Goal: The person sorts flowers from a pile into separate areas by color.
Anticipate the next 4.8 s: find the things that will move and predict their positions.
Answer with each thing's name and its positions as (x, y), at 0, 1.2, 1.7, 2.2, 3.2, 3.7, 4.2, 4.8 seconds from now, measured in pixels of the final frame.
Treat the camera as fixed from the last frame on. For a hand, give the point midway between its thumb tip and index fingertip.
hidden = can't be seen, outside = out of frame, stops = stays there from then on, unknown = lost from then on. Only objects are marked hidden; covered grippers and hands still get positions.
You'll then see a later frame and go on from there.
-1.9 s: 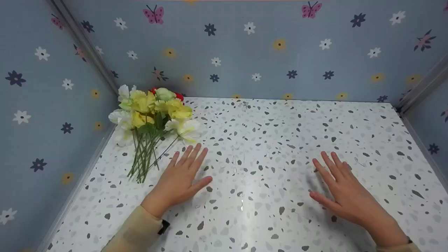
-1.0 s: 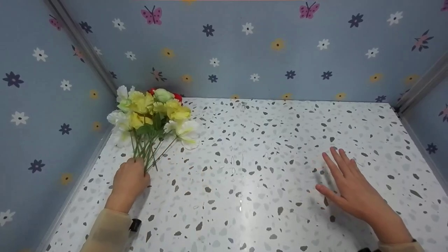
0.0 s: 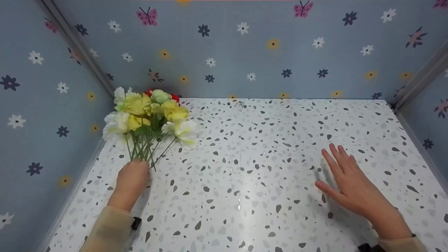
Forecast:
white flower: (179, 132) (272, 110) (278, 107) (320, 100) (387, 126) stops
yellow flower: (174, 113) (174, 113) (174, 113) (174, 113) (174, 113) (174, 114) (179, 116) (175, 98)
left hand: (141, 169) (259, 158) (265, 164) (219, 145) (141, 157) (140, 160) (145, 158) (170, 141)
right hand: (315, 164) (262, 148) (266, 146) (323, 136) (396, 157) (396, 158) (397, 158) (379, 142)

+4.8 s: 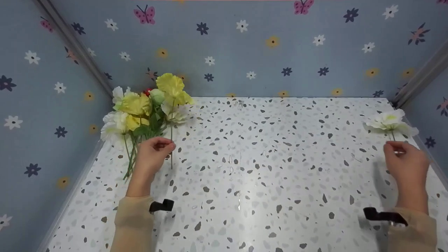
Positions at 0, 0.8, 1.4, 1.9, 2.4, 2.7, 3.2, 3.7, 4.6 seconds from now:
yellow flower: (174, 97) (263, 113) (277, 115) (272, 108) (273, 111) (317, 100) (342, 111) (336, 117) (327, 119)
left hand: (169, 141) (253, 168) (263, 179) (262, 179) (244, 164) (194, 143) (136, 147) (135, 151) (137, 154)
right hand: (381, 141) (267, 156) (265, 159) (263, 159) (278, 153) (313, 140) (339, 144) (332, 150) (325, 154)

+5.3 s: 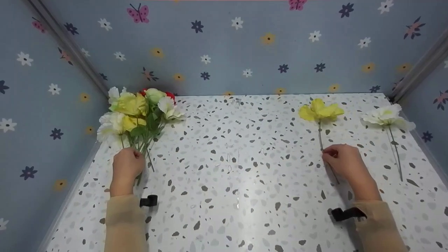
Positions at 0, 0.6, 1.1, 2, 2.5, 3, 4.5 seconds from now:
white flower: (170, 111) (173, 112) (189, 92) (272, 107) (275, 113) (266, 110) (372, 113)
left hand: (133, 155) (154, 153) (176, 144) (253, 170) (260, 179) (257, 176) (141, 149)
right hand: (318, 151) (317, 151) (317, 151) (262, 155) (257, 160) (262, 157) (377, 145)

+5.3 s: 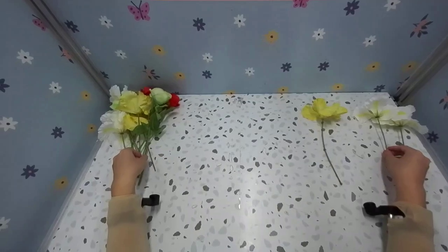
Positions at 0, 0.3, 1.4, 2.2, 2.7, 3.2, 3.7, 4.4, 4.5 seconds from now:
pale green rose: (160, 97) (160, 97) (156, 95) (184, 83) (233, 85) (277, 99) (275, 92) (273, 81) (270, 81)
left hand: (139, 154) (135, 152) (140, 153) (184, 139) (231, 151) (255, 166) (259, 171) stops
right hand: (384, 147) (385, 146) (385, 150) (320, 134) (269, 151) (258, 154) stops

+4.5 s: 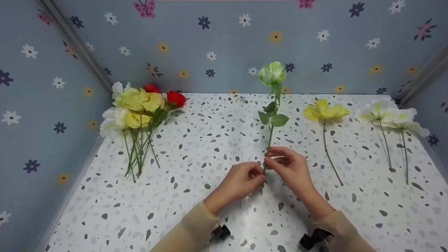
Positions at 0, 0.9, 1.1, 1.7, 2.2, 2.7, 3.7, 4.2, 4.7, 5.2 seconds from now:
pale green rose: (274, 80) (271, 104) stops
red rose: (176, 100) (176, 100) (176, 100) (176, 100) (176, 100) (175, 100) (192, 59) (240, 66) (273, 78) (278, 76)
left hand: (259, 173) (158, 139) (145, 141) (142, 150) (130, 153) (131, 156) (178, 134) (227, 149) (250, 165) (253, 167)
right hand: (262, 151) (266, 151) (264, 151) (264, 153) (263, 155) (262, 155) (269, 143) (263, 144) (248, 150) (253, 146)

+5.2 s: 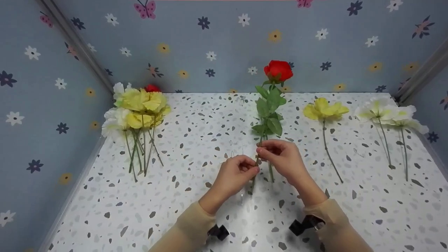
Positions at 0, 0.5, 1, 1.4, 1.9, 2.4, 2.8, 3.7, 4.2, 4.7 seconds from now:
red rose: (277, 75) (281, 71) (261, 87) (236, 91) (226, 97) stops
yellow flower: (133, 100) (133, 100) (133, 100) (133, 100) (133, 100) (133, 100) (133, 100) (135, 96) (150, 69) (229, 78)
left hand: (253, 165) (254, 167) (197, 138) (141, 136) (131, 151) (128, 154) (136, 156) (144, 150) (177, 132) (236, 151)
right hand: (253, 145) (256, 141) (247, 147) (229, 146) (217, 143) (218, 146) (219, 146) (261, 140) (267, 140) (260, 143)

